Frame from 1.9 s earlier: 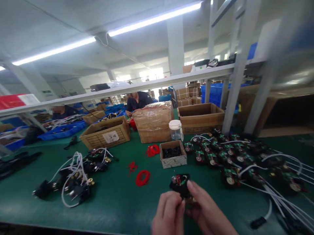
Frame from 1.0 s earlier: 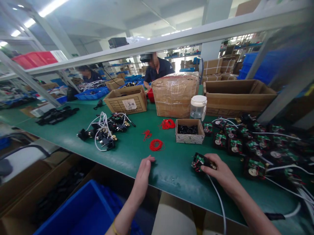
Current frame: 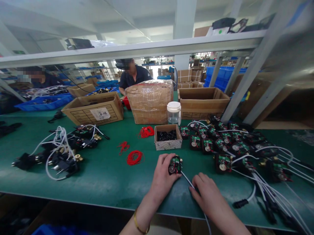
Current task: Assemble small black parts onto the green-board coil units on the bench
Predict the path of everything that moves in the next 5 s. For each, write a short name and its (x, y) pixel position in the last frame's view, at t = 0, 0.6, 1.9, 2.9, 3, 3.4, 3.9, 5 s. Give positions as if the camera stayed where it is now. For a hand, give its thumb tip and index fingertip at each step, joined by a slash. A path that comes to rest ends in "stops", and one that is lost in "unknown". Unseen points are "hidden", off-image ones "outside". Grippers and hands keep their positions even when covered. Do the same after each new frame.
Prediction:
short thin red wire: hidden hidden hidden (161, 171) (164, 170) (170, 169) (175, 172) (182, 190)
left hand: (177, 175)/(175, 156) (179, 177)/(181, 157) (142, 160)/(143, 160) (162, 167)/(161, 172) (165, 169)/(162, 175) (170, 172)/(167, 173) (173, 172)/(172, 174) (182, 191)/(178, 192)
right hand: (194, 184)/(193, 185) (198, 168)/(198, 171) (192, 172)/(191, 166) (168, 172)/(163, 160) (168, 172)/(165, 166) (174, 170)/(175, 174) (180, 169)/(177, 174) (182, 192)/(183, 194)

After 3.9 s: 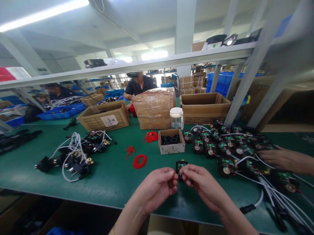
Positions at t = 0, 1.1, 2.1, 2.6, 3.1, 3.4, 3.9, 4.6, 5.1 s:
short thin red wire: (178, 173) (185, 190) (182, 167) (183, 169) (182, 164) (182, 163) stops
left hand: (176, 172)/(175, 174) (185, 190)/(182, 192) (177, 166)/(181, 168) (177, 169)/(181, 173) (176, 165)/(180, 167) (176, 164)/(180, 165) (177, 163)/(179, 164) (176, 162)/(179, 163) (179, 162)/(179, 164)
right hand: (183, 170)/(180, 175) (186, 193)/(187, 195) (187, 168)/(186, 172) (189, 170)/(187, 175) (188, 166)/(185, 169) (188, 165)/(185, 167) (188, 164)/(185, 166) (187, 162)/(186, 163) (185, 162)/(186, 164)

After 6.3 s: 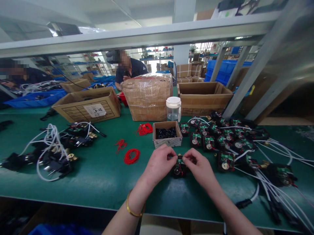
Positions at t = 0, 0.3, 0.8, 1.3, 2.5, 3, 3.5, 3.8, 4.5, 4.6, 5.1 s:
left hand: (174, 157)/(176, 159) (176, 157)/(176, 159) (178, 157)/(175, 159) (182, 157)/(175, 158) (173, 161)/(173, 156) stops
right hand: (183, 158)/(185, 161) (185, 157)/(184, 158) (185, 161)/(183, 158) (185, 160)/(183, 160) (181, 160)/(179, 158) (179, 159)/(178, 160) (178, 158)/(178, 161) (179, 158)/(179, 161) (184, 158)/(181, 159) stops

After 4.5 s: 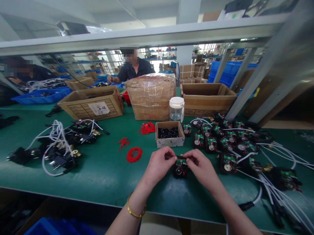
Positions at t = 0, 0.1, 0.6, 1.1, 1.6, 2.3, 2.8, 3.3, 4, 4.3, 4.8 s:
left hand: (175, 158)/(175, 159) (175, 158)/(175, 159) (175, 158)/(175, 159) (175, 158)/(175, 159) (175, 158)/(175, 159) (174, 159)/(175, 159) (175, 160)/(175, 159) (175, 161)/(174, 161) (174, 171)/(175, 168) (175, 174)/(175, 164) (177, 176)/(178, 165)
right hand: (186, 158)/(183, 159) (186, 158)/(183, 159) (186, 158)/(184, 159) (187, 158)/(183, 159) (187, 159)/(184, 159) (184, 158)/(185, 161) (187, 161)/(184, 159) (190, 168)/(184, 158) (189, 176)/(184, 157) stops

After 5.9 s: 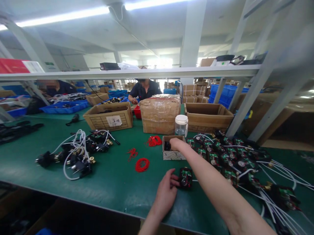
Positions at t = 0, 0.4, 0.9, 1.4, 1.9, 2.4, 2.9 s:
small black part: hidden hidden (171, 142) (199, 173) (199, 178) (191, 178) (189, 177)
left hand: (172, 192)/(176, 171) (173, 194)/(177, 172) (174, 196)/(177, 171) (185, 189)/(186, 167) (185, 187)/(187, 167) stops
right hand: (167, 148)/(168, 145) (170, 149)/(172, 145) (172, 143)/(174, 144) (201, 171)/(197, 171) (202, 178)/(196, 175) (192, 180)/(191, 182) (191, 179)/(190, 184)

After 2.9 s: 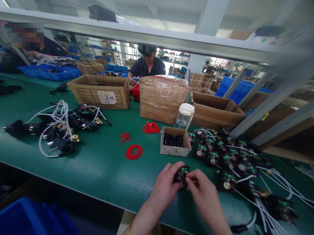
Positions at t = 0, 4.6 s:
black coil unit with green board and white cable: (181, 175) (135, 178)
left hand: (179, 183)/(185, 166) (123, 162)/(142, 194)
right hand: (187, 178)/(186, 183) (176, 202)/(169, 201)

